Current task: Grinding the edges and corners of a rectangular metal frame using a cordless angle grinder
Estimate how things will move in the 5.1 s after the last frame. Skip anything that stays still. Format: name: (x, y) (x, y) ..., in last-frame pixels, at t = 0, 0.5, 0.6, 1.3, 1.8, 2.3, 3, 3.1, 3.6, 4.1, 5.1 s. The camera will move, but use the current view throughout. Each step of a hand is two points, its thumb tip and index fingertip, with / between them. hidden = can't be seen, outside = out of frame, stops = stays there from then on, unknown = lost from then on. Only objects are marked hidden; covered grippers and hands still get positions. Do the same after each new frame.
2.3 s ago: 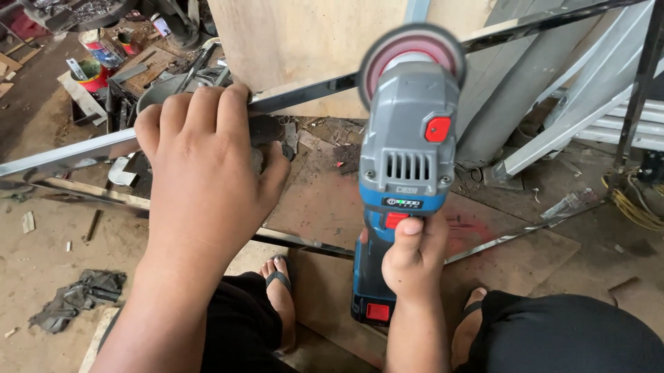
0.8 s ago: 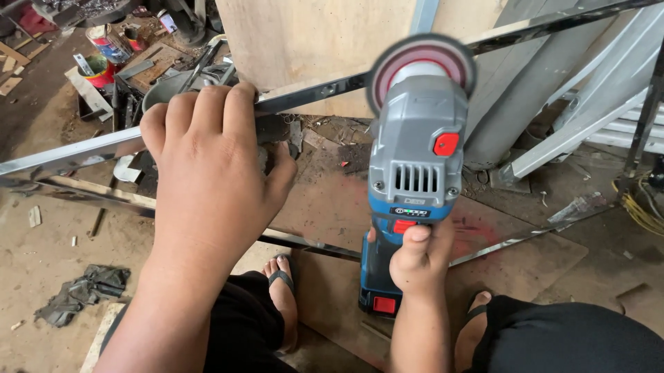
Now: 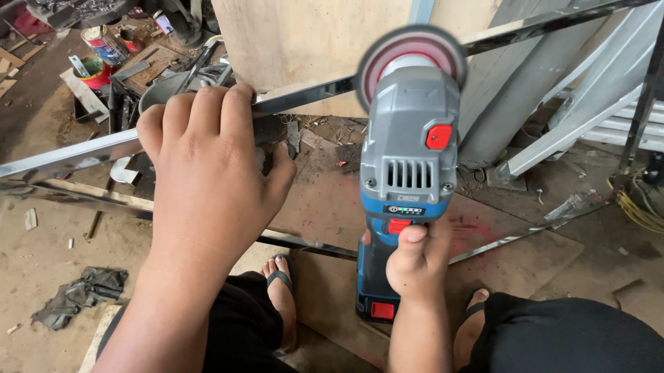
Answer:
blue and grey cordless angle grinder: (408, 178) (362, 192) (382, 184) (420, 179) (424, 169) (383, 177) (388, 172) (385, 173) (450, 173) (487, 176) (422, 188)
shiny rectangular metal frame: (313, 91) (300, 96) (313, 92) (322, 90) (327, 88) (309, 96) (308, 100) (307, 100) (306, 118) (303, 129) (315, 124)
left hand: (280, 146)/(246, 88) (282, 147)/(247, 90) (282, 150)/(245, 89) (283, 148)/(244, 91) (279, 148)/(247, 90) (281, 152)/(247, 93) (278, 149)/(248, 105) (278, 150)/(247, 105) (254, 197)/(231, 113) (191, 248)/(160, 151) (55, 323)/(100, 245)
right hand: (415, 232)/(392, 199) (378, 237)/(376, 185) (397, 235)/(387, 191) (428, 232)/(408, 196) (434, 222)/(417, 185) (401, 233)/(386, 197) (408, 227)/(382, 202) (401, 230)/(384, 201) (462, 230)/(413, 201) (494, 237)/(447, 191) (429, 250)/(401, 192)

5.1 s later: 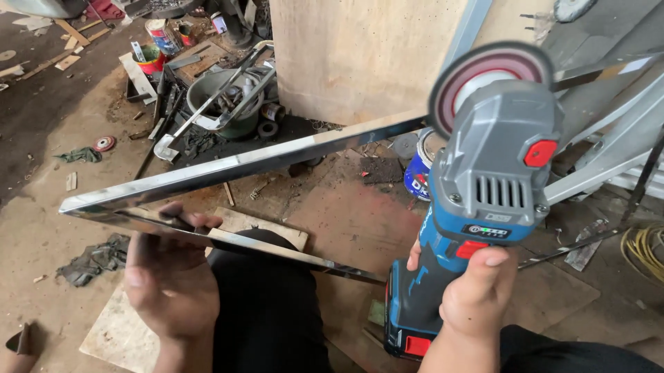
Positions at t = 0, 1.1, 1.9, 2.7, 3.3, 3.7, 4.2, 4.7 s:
blue and grey cordless angle grinder: (488, 197) (448, 203) (452, 203) (434, 200) (443, 198) (429, 204) (419, 206) (430, 203)
shiny rectangular metal frame: (382, 127) (372, 121) (378, 121) (366, 120) (371, 121) (362, 121) (352, 127) (362, 121)
left hand: (134, 267)/(173, 206) (176, 258)/(173, 202) (61, 230)/(128, 177) (117, 212)/(129, 166) (83, 244)/(140, 164) (76, 252)/(134, 167) stops
right hand: (495, 251)/(460, 199) (461, 247)/(414, 227) (466, 247)/(415, 234) (449, 244)/(411, 224) (458, 240)/(412, 229) (446, 246)/(406, 224) (436, 247)/(405, 231) (444, 244)/(408, 228)

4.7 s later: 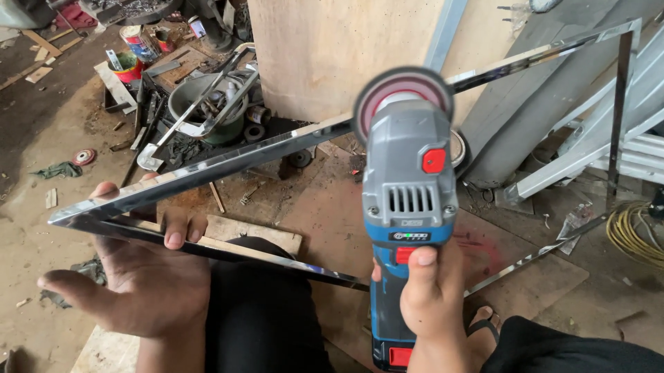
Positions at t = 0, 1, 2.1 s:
blue and grey cordless angle grinder: (410, 205) (370, 216) (382, 221)
shiny rectangular metal frame: (338, 125) (302, 134) (308, 135)
right hand: (425, 246)/(391, 231) (391, 259)/(363, 251) (405, 261)/(375, 254)

